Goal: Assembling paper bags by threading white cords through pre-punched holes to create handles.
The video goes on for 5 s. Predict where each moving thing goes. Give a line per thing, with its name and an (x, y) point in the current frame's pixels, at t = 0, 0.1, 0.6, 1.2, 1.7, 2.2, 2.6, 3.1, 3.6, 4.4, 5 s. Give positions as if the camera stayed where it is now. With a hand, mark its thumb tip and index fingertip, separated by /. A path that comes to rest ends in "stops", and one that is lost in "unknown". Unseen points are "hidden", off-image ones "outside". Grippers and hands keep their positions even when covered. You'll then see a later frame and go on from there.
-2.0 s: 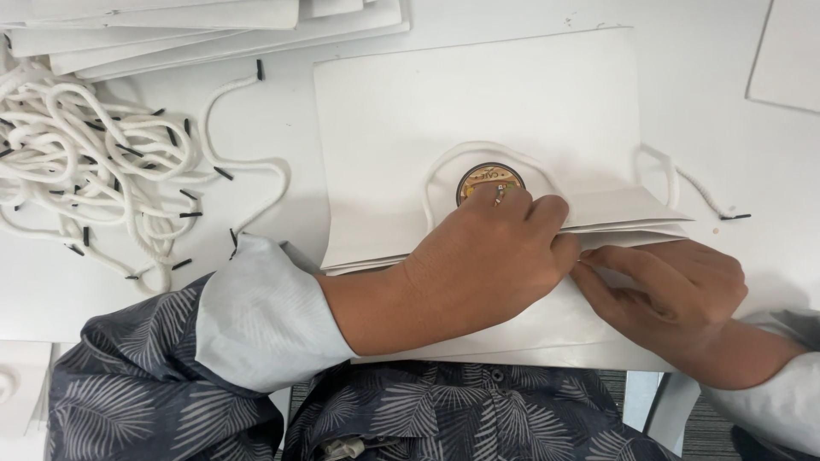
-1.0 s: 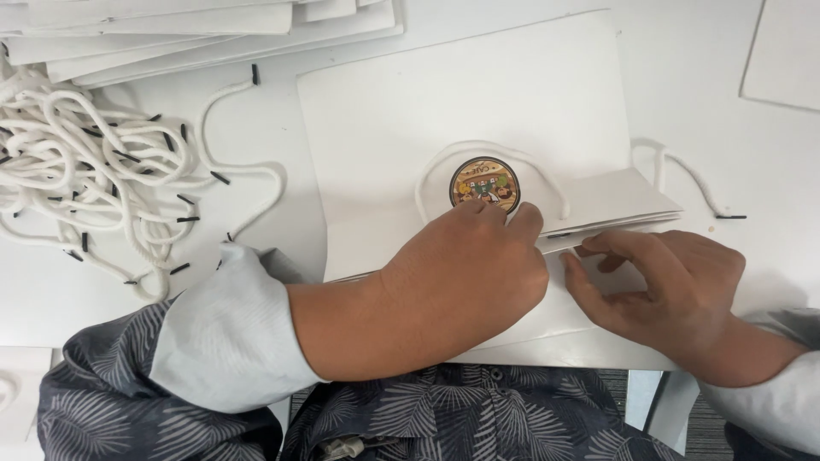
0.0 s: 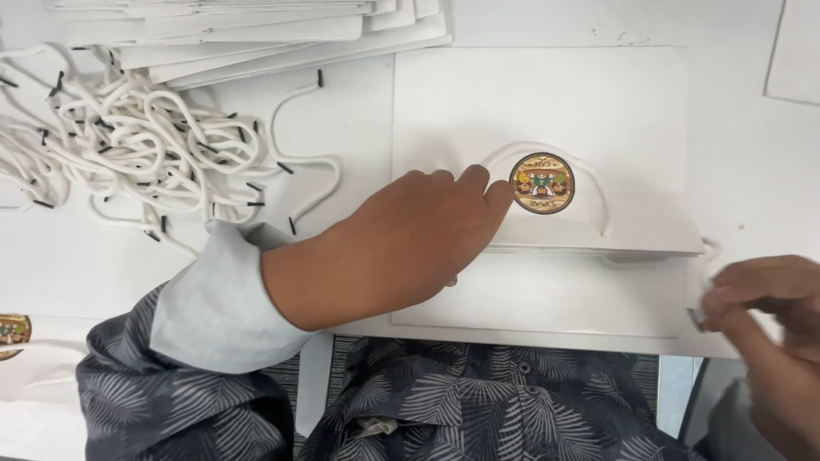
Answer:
white paper bag with round logo: (541, 192) (538, 191) (546, 195) (532, 196) (544, 196) (546, 203) (550, 200) (543, 186) (541, 184) (538, 179) (503, 174)
white cord with black tips: (709, 251) (669, 262) (688, 274) (662, 266) (617, 259) (615, 261) (623, 261) (614, 252) (611, 253) (610, 252) (573, 313)
left hand: (444, 254)/(486, 199) (447, 246)/(491, 198) (460, 241)/(500, 199) (484, 239)/(523, 206) (487, 211)/(506, 213) (476, 225)/(495, 229) (476, 245)/(485, 240) (493, 255)/(479, 252) (491, 262)/(484, 251) (482, 255)/(493, 233) (522, 293)/(546, 221)
right hand: (714, 292)/(716, 292) (639, 305)/(640, 289) (569, 288)/(576, 275) (566, 271)/(581, 256) (541, 287)/(549, 280) (509, 264)/(516, 255) (514, 259)/(541, 249) (520, 258)/(535, 251) (516, 264)/(534, 251) (522, 277)/(531, 254) (588, 334)/(607, 311)

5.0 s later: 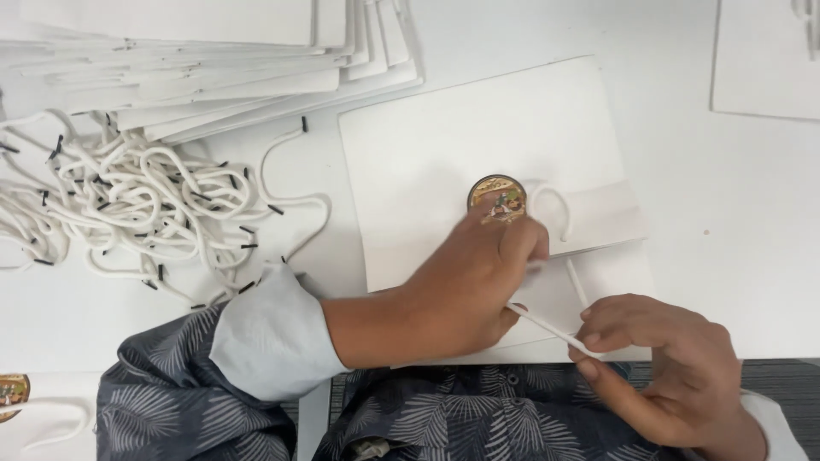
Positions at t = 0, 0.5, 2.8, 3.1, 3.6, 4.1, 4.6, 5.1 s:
white paper bag with round logo: (493, 205) (612, 392) hidden hidden hidden hidden hidden hidden
white paper bag with round logo: hidden outside outside outside outside outside (633, 71) (615, 215)
white cord with black tips: (570, 336) (673, 268) hidden hidden hidden hidden hidden hidden
left hand: (518, 317)/(534, 247) (757, 372)/(719, 275) (408, 242)/(373, 202) (435, 152)/(404, 93) (382, 43)/outside (455, 98)/(469, 59) (538, 365)/(561, 270) (516, 223)/(538, 126)
right hand: (587, 356)/(602, 332) (731, 308)/(675, 289) (810, 59)/outside (590, 177)/(602, 141) (568, 211)/(566, 176) (600, 187)/(578, 123) (752, 61)/(724, 53) (684, 124)/(695, 59)

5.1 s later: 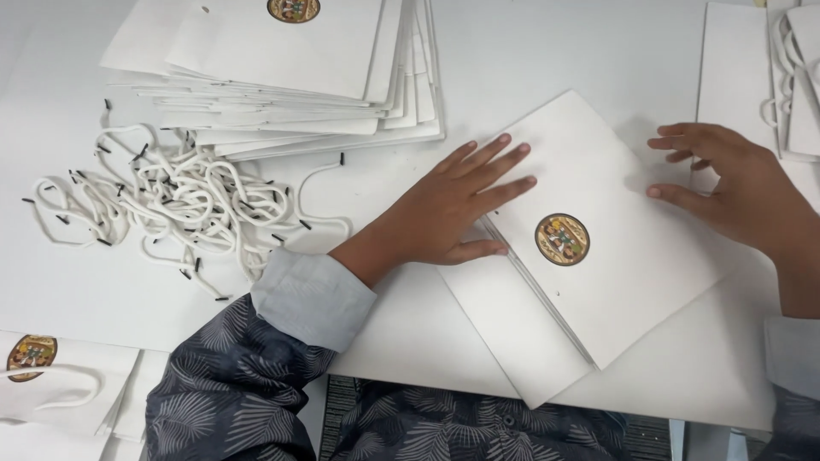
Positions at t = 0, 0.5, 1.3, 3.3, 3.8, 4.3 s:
white paper bag with round logo: (583, 243) (534, 232) (516, 250) (540, 256) stops
white cord with black tips: (314, 218) (314, 218) (314, 218) hidden hidden (675, 187)
white cord with black tips: hidden hidden hidden hidden (271, 197) (595, 228)
left hand: (512, 254)/(532, 179) (531, 285)/(471, 249) (516, 251)/(523, 180) (440, 263)/(442, 222) (318, 226)/(296, 208) (538, 308)/(572, 236)
right hand: (655, 192)/(662, 143) (548, 308)/(547, 214) (546, 307)/(527, 235) unknown

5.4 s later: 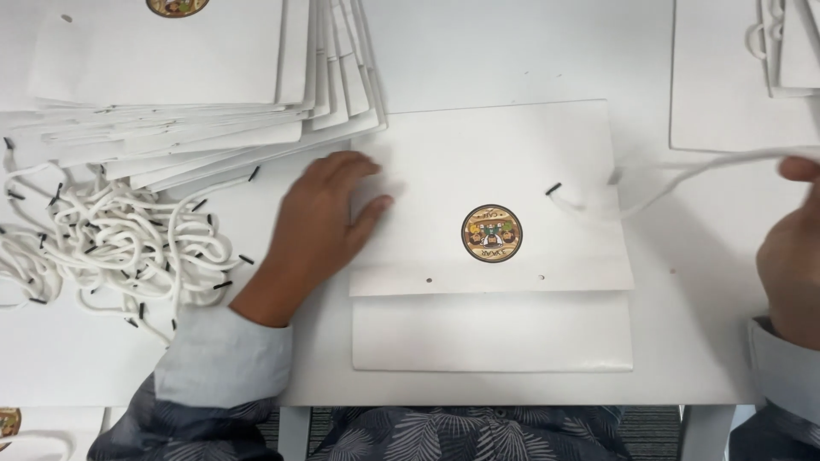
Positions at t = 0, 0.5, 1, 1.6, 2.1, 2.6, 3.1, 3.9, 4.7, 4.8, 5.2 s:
white paper bag with round logo: (491, 234) (491, 234) (491, 234) (488, 259) (494, 252) (493, 242) (488, 233) (492, 233) (485, 239) stops
white cord with black tips: hidden hidden (767, 136) (590, 273) (580, 255) (614, 246) (605, 226) (603, 210) (577, 213) stops
left hand: (387, 205)/(374, 171) (231, 203)/(221, 214) (385, 236)/(372, 201) (466, 302)/(467, 221) (504, 329)/(511, 271) (537, 309)/(520, 279) (523, 301)/(528, 279) (520, 307)/(520, 290) (533, 297)/(518, 276) (544, 302)/(520, 279) (527, 292)/(526, 288)

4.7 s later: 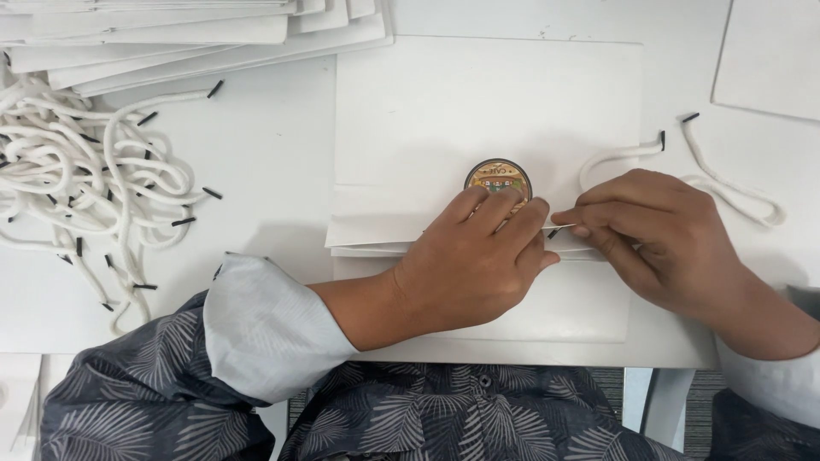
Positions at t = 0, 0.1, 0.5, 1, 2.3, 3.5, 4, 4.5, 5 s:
white paper bag with round logo: (487, 190) (487, 189) (488, 192) (491, 192) (495, 201) (519, 206) stops
white cord with black tips: (592, 166) (590, 166) (591, 165) (596, 168) (566, 166) (494, 184) (497, 178) (489, 180) (492, 182)
left hand: (543, 256)/(527, 233) (555, 262)/(529, 237) (532, 251)/(530, 246) (545, 250)/(528, 242) (438, 290)/(479, 205) (442, 272)/(448, 265) (444, 273)/(436, 274) (442, 262)/(437, 257) (470, 268)/(452, 258)
right hand: (579, 231)/(569, 221) (579, 233)/(566, 221) (583, 234)/(567, 224) (617, 221)/(601, 218) (640, 120)/(664, 98) (496, 250)/(482, 235) (497, 248)/(491, 237) (491, 263)/(473, 246) (493, 251)/(474, 239)

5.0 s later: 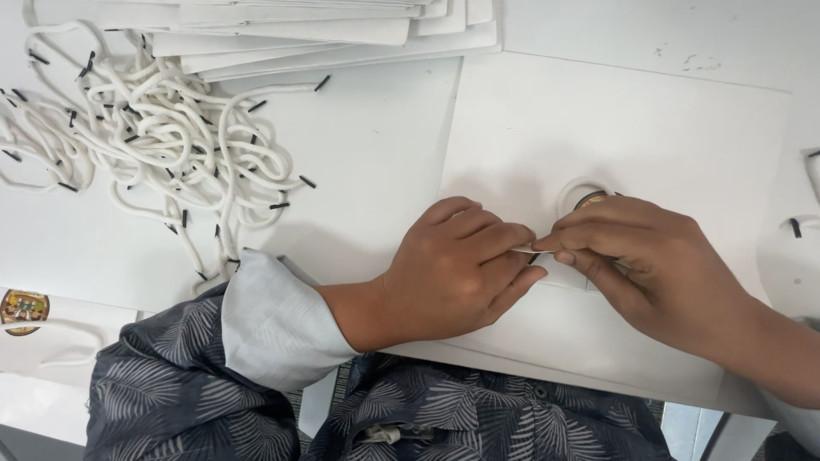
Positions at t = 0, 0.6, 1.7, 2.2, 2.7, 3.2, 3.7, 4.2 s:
white paper bag with round logo: (602, 218) (601, 222) (599, 221) (572, 225) (572, 228) (564, 221) (563, 220) (566, 227)
white cord with black tips: (807, 211) (807, 211) (807, 211) (807, 211) (807, 211) outside (698, 343) (809, 427)
white cord with black tips: (573, 187) (575, 187) (582, 244) (606, 167) stops
left hand: (538, 274)/(519, 261) (507, 263)/(500, 265) (505, 275)/(498, 270) (484, 302)/(472, 284) (576, 324)/(580, 278) (592, 274)/(604, 261) (607, 278)/(630, 266) (620, 287)/(620, 275)
right hand: (564, 259)/(545, 244) (555, 266)/(539, 246) (585, 232)/(570, 225) (765, 176)/(748, 133) (775, 162)/(816, 139) outside (658, 335)/(676, 322) (640, 302)/(657, 307)

